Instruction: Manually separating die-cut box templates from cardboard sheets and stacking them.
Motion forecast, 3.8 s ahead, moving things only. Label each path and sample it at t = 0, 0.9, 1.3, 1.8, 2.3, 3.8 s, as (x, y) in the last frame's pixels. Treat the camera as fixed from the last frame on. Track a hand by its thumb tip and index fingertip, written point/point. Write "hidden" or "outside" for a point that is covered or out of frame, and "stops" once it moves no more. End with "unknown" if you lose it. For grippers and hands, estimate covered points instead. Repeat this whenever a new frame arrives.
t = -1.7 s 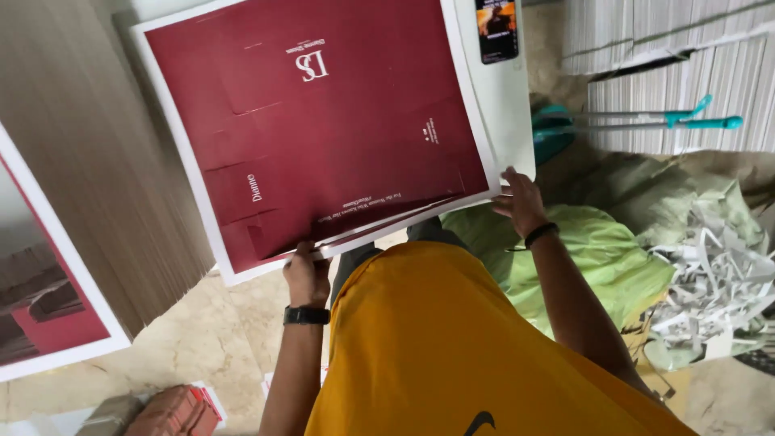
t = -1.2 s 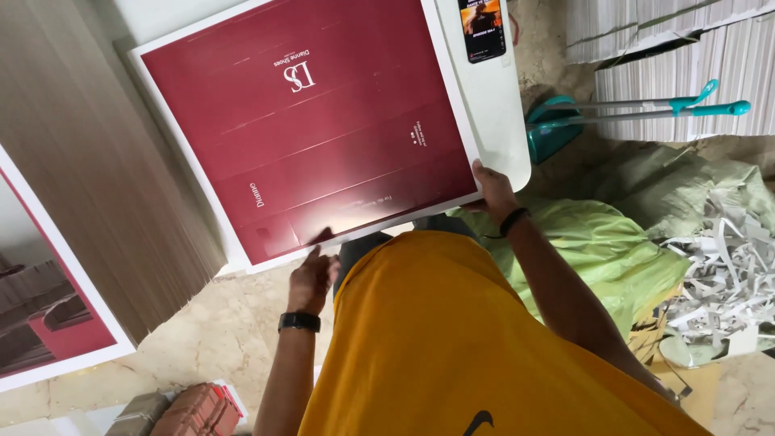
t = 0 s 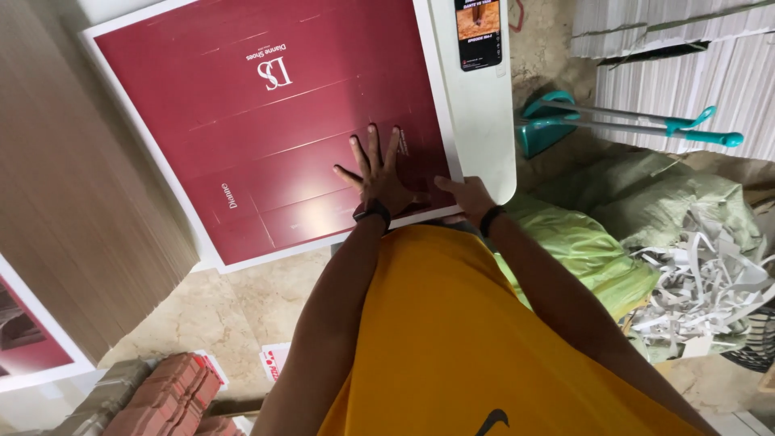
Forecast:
left hand: (421, 201)/(395, 130) (425, 196)/(394, 132) (426, 195)/(395, 130) (414, 184)/(387, 122) (420, 148)/(368, 91) (421, 183)/(386, 122)
right hand: (433, 177)/(443, 184) (433, 183)/(446, 192) (431, 183)/(449, 193) (441, 143)/(453, 144) (421, 139)/(440, 151) (421, 173)/(442, 181)

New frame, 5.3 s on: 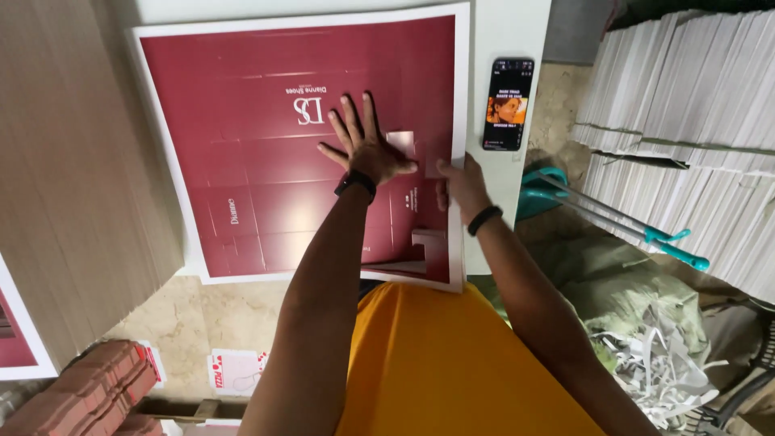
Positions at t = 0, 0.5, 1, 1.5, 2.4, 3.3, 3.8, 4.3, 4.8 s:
stack of maroon die-cut box templates: (309, 148) (309, 146) (305, 146) (299, 154) (291, 143) (255, 176) (288, 171) (312, 162) (311, 155)
white-edged maroon cardboard offcut frames: (309, 148) (309, 146) (308, 146) (303, 151) (291, 143) (277, 183) (305, 172) (296, 151) (300, 145)
left hand: (416, 160)/(364, 91) (416, 161)/(365, 89) (410, 160)/(368, 92) (385, 135)/(353, 81) (364, 86)/(301, 37) (164, 92)/(117, 86) (155, 96)/(128, 87) (161, 100)/(153, 105) (170, 92)/(164, 98)
right hand: (433, 157)/(446, 151) (437, 156)/(440, 148) (423, 158)/(433, 148) (425, 162)/(432, 147) (381, 188)/(403, 172) (335, 330)/(353, 300) (430, 217)/(439, 218) (428, 146)/(442, 136) (218, 104)/(240, 129)

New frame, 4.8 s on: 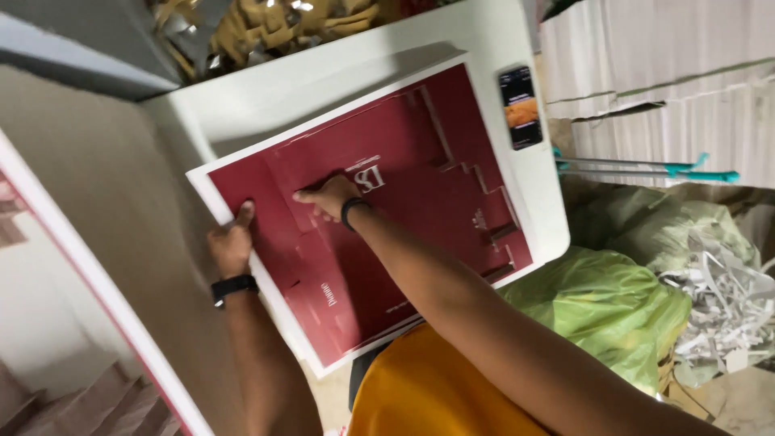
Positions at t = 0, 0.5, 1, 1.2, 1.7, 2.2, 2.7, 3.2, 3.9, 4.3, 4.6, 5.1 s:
left hand: (251, 200)/(241, 208) (272, 216)/(261, 221) (295, 256)/(267, 256) (304, 263)/(268, 263) (291, 276)/(270, 273) (303, 298)/(277, 296) (303, 296)/(277, 293) (305, 297)/(281, 294) (289, 272)/(267, 274) (279, 255)/(279, 270) (306, 279)/(293, 294) (338, 331)/(312, 335)
right hand: (295, 195)/(313, 209) (294, 190)/(313, 204) (313, 220)/(327, 236) (301, 279)/(323, 285) (302, 278)/(322, 283) (309, 301)/(330, 303) (305, 317)/(325, 313) (308, 311)/(319, 312) (313, 272)/(330, 285) (302, 266)/(322, 280) (328, 275)/(341, 264) (332, 296)/(349, 305)

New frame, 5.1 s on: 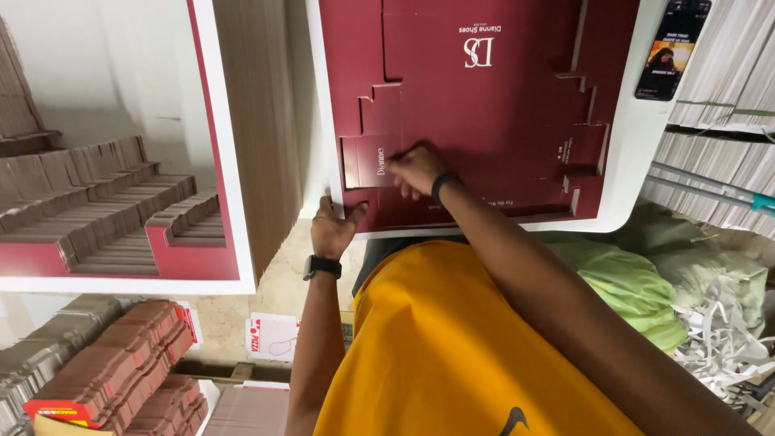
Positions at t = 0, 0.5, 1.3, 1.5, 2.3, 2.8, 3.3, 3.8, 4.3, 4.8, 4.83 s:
stack of maroon die-cut box templates: (475, 97) (473, 101) (469, 112) (468, 110) (479, 97) (483, 99) (481, 102) (489, 102) (510, 108) (530, 102) (537, 103)
white-edged maroon cardboard offcut frames: (470, 97) (471, 101) (470, 111) (469, 109) (503, 96) (483, 99) (474, 100) (484, 101) (509, 108) (531, 93) (538, 94)
left hand: (370, 206)/(340, 203) (381, 218)/(355, 224) (382, 231)/(350, 236) (341, 214)/(330, 221) (420, 218)/(397, 209) (371, 201)/(353, 201) (370, 147)/(325, 120) (348, 143)/(333, 136) (367, 124)/(345, 117) (360, 73)/(356, 90) (369, 62)/(360, 80)
right hand: (382, 166)/(393, 185) (372, 218)/(395, 230) (370, 224)/(392, 226) (366, 225)/(392, 227) (375, 215)/(393, 225) (440, 192)/(438, 179) (573, 205)/(606, 159) (583, 200)/(605, 173) (627, 196)/(645, 170) (660, 173)/(678, 147) (674, 169)/(695, 141)

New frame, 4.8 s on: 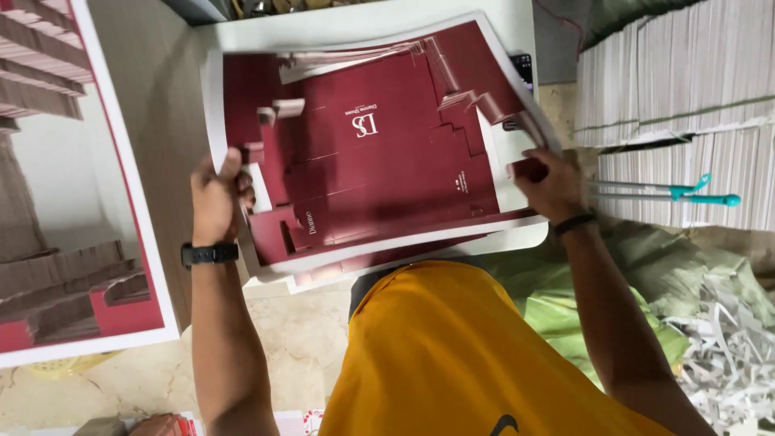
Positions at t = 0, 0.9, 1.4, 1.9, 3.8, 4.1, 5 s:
stack of maroon die-cut box templates: (378, 151) (390, 171) (391, 171) (391, 168) (380, 155) stops
white-edged maroon cardboard offcut frames: (375, 145) (392, 176) (399, 175) (400, 172) (322, 196) (268, 217) outside
left hand: (236, 148)/(239, 161) (304, 248)/(298, 252) (322, 213)/(311, 191) (332, 215)/(320, 197) (210, 293)/(181, 308) unknown
right hand: (519, 178)/(525, 153) (506, 204)/(511, 186) (518, 196)/(521, 177) (523, 196)/(524, 176) (541, 173)/(538, 145) (517, 117)/(510, 91) (68, 4)/outside

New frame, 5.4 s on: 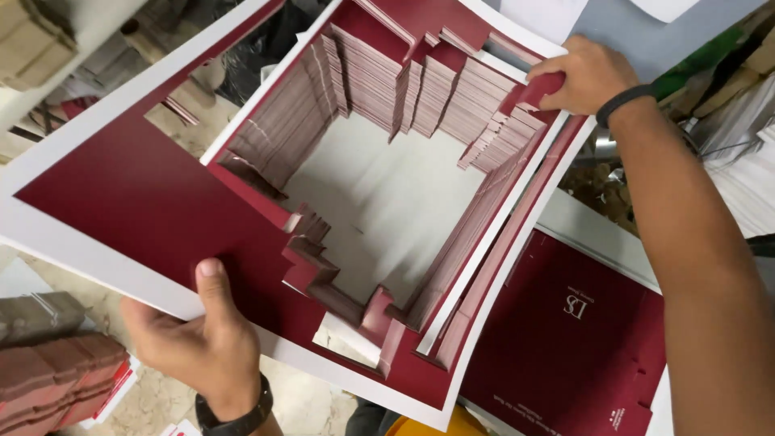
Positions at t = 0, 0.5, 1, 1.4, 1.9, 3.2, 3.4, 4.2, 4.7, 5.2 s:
white-edged maroon cardboard offcut frames: (309, 182) (316, 204) (325, 187) (364, 182) (418, 165) (412, 165) (410, 156) (387, 158) (340, 127) (340, 127)
left hand: (204, 264)/(165, 271) (222, 223)/(204, 232) (219, 204)/(198, 202) (221, 221)/(211, 219) (276, 215)/(231, 200) (376, 304)/(393, 279) (378, 304)/(395, 281) (373, 296)/(382, 273) (461, 407)/(460, 397) (470, 388)/(460, 356)
right hand: (544, 102)/(532, 80) (525, 107)/(510, 93) (526, 107)/(509, 91) (522, 108)/(509, 91) (531, 109)/(514, 91) (540, 108)/(512, 93) (525, 113)/(508, 93) (588, 203)/(586, 191) outside outside

